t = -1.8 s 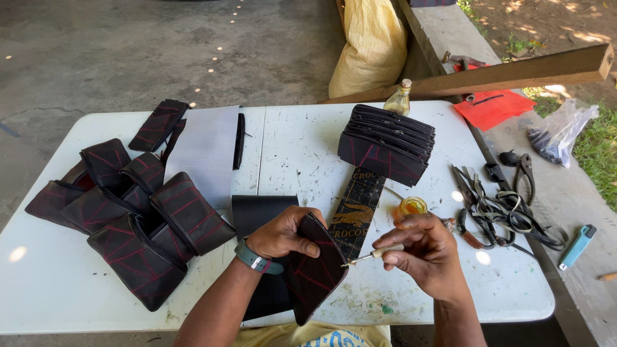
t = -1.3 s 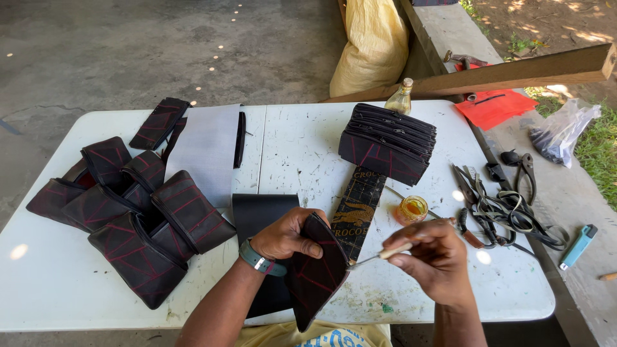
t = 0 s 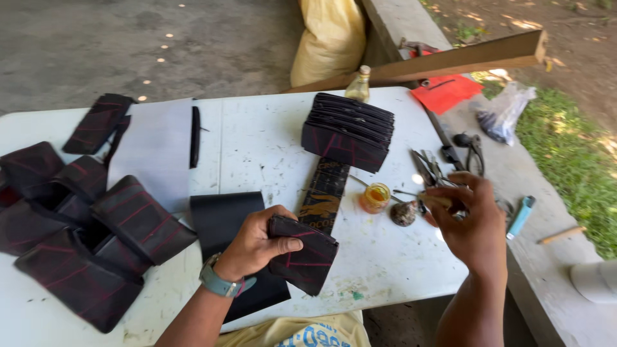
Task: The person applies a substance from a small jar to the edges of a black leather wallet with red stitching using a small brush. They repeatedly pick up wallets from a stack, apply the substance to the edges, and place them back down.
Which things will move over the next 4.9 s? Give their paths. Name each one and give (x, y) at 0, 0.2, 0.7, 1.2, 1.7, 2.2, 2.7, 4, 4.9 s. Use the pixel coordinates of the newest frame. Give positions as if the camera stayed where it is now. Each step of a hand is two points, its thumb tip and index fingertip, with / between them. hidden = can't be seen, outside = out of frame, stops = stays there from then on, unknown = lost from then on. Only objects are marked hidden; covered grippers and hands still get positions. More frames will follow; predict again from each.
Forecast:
black wallet with red lines: (304, 254) (316, 259) (283, 223) (275, 206) (288, 206) (285, 201) (283, 202) (280, 206) (276, 203)
small wooden-handled applicator tool: (424, 198) (406, 189) (430, 188) (439, 188) (362, 227) (373, 248) (359, 257) (353, 246) (353, 250)
left hand: (300, 245)/(296, 236) (314, 271)/(311, 257) (289, 255)/(294, 227) (286, 224)/(288, 208) (296, 226)/(300, 210) (296, 232)/(296, 206) (294, 234)/(295, 208) (288, 232)/(289, 210) (286, 232)/(288, 207)
right hand: (433, 206)/(456, 180) (400, 189)/(411, 167) (421, 190)/(432, 171) (449, 198)/(484, 177) (370, 235)/(394, 210) (385, 255)/(412, 223) (373, 261)/(389, 240) (362, 253)/(387, 236) (370, 249)/(381, 229)

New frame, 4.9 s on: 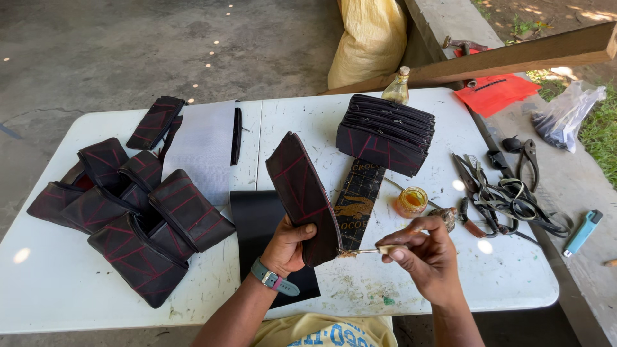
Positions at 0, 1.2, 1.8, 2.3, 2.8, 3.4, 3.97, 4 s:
black wallet with red lines: (305, 200) (299, 195) (315, 219) (314, 227) (325, 247) (318, 242) (299, 217) (301, 219)
small wooden-handled applicator tool: (379, 250) (380, 243) (366, 230) (371, 235) (376, 223) (408, 209) (470, 204) (470, 204)
left hand: (313, 227)/(316, 204) (310, 223)/(312, 200) (313, 240)/(323, 215) (310, 231)/(319, 208) (320, 247)/(332, 218) (315, 242)/(322, 217) (297, 227)/(295, 209) (297, 227)/(295, 209)
right hand: (396, 249)/(409, 230) (399, 236)/(399, 223) (374, 238)/(400, 222) (391, 233)/(400, 213) (393, 221)/(404, 203) (414, 220)/(444, 204) (472, 210)/(497, 200) (471, 207)/(496, 197)

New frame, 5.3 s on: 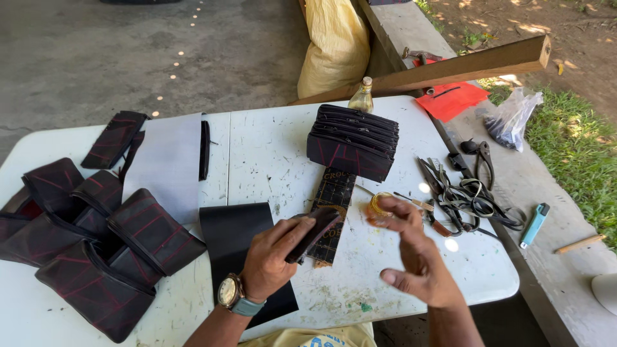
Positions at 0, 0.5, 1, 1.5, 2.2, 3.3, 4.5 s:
black wallet with red lines: (314, 232) (312, 234) (315, 234) (312, 237) (317, 240) (320, 240) (304, 224)
left hand: (302, 242)/(312, 215) (296, 245)/(310, 217) (296, 247)/(311, 218) (299, 245)/(308, 221) (306, 248)/(314, 225) (305, 251)/(316, 229) (291, 232)/(298, 216)
right hand: (383, 279)/(374, 227) (338, 303)/(327, 250) (319, 289)/(305, 256) (329, 273)/(326, 248) (388, 220)/(386, 208) (366, 277)/(355, 241) (392, 250)/(384, 220)

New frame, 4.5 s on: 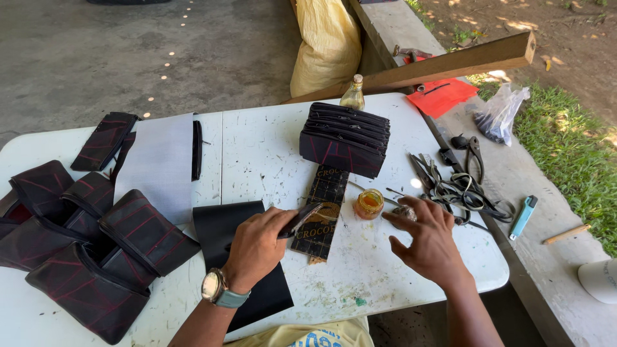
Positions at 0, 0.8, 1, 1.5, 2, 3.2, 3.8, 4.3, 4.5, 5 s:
black wallet with red lines: (300, 219) (312, 227) (306, 225) (296, 228) (309, 268) (311, 262) (312, 237) (307, 236) (300, 234) (305, 233)
left hand: (288, 227)/(294, 211) (301, 235)/(307, 219) (295, 235)/(303, 215) (285, 239)/(302, 214) (309, 267)/(312, 258) (313, 267)/(313, 256) (298, 248)/(304, 227) (289, 247)/(297, 226) (278, 248)/(289, 224) (288, 245)/(296, 223)
right hand: (389, 241)/(381, 212) (343, 259)/(337, 209) (341, 257)/(318, 232) (359, 246)/(333, 219) (390, 296)/(352, 244) (325, 308)/(309, 261) (320, 301)/(308, 262) (319, 281)/(315, 239) (348, 256)/(351, 214) (313, 286)/(314, 232)

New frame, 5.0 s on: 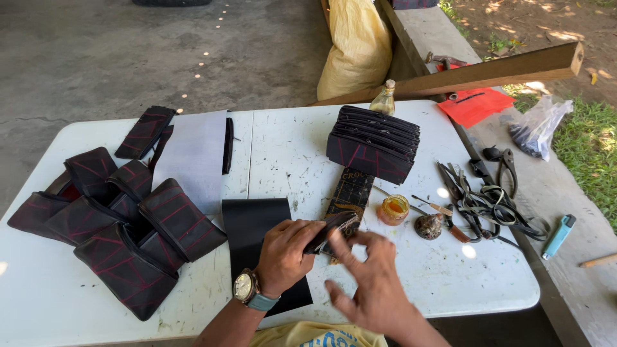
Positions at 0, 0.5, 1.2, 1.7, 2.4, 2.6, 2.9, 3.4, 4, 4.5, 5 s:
black wallet with red lines: (328, 231) (330, 230) (308, 207) (303, 225) (321, 247) (321, 247) (323, 247) (324, 248) (318, 242) (322, 248) (318, 239)
left hand: (310, 242)/(320, 221) (313, 239)/(321, 219) (304, 222)/(295, 209) (301, 230)/(308, 207) (315, 252)/(331, 225) (313, 252)/(329, 227) (316, 251)/(332, 226) (316, 251)/(331, 226) (313, 246)/(325, 221) (313, 252)/(327, 227) (313, 245)/(319, 217)
right hand: (333, 283)/(338, 231) (331, 286)/(327, 253) (388, 230)/(394, 212) (407, 240)/(406, 216) (377, 258)/(369, 207) (381, 254)/(377, 203) (379, 242)/(372, 204) (371, 249)/(362, 213) (359, 282)/(344, 252) (375, 233)/(373, 192) (354, 277)/(336, 245)

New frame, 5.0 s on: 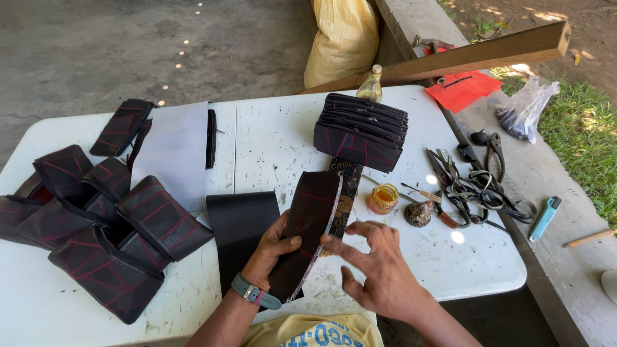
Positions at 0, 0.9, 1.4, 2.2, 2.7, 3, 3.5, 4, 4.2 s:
black wallet with red lines: (308, 233) (302, 216) (303, 209) (306, 209) (308, 219) (309, 216) (307, 211) (311, 223) (309, 232)
left hand: (302, 239)/(308, 210) (297, 238)/(305, 203) (301, 232)/(305, 203) (303, 231)/(308, 205) (303, 242)/(307, 204) (304, 237)/(310, 204) (304, 233)/(309, 204) (304, 245)/(313, 208) (300, 253)/(317, 216)
right hand: (344, 270)/(324, 239) (390, 212)/(391, 195) (337, 312)/(317, 277) (328, 291)/(307, 267) (347, 248)/(327, 226) (341, 255)/(323, 234) (338, 267)/(321, 252) (340, 262)/(318, 242) (345, 260)/(322, 241)

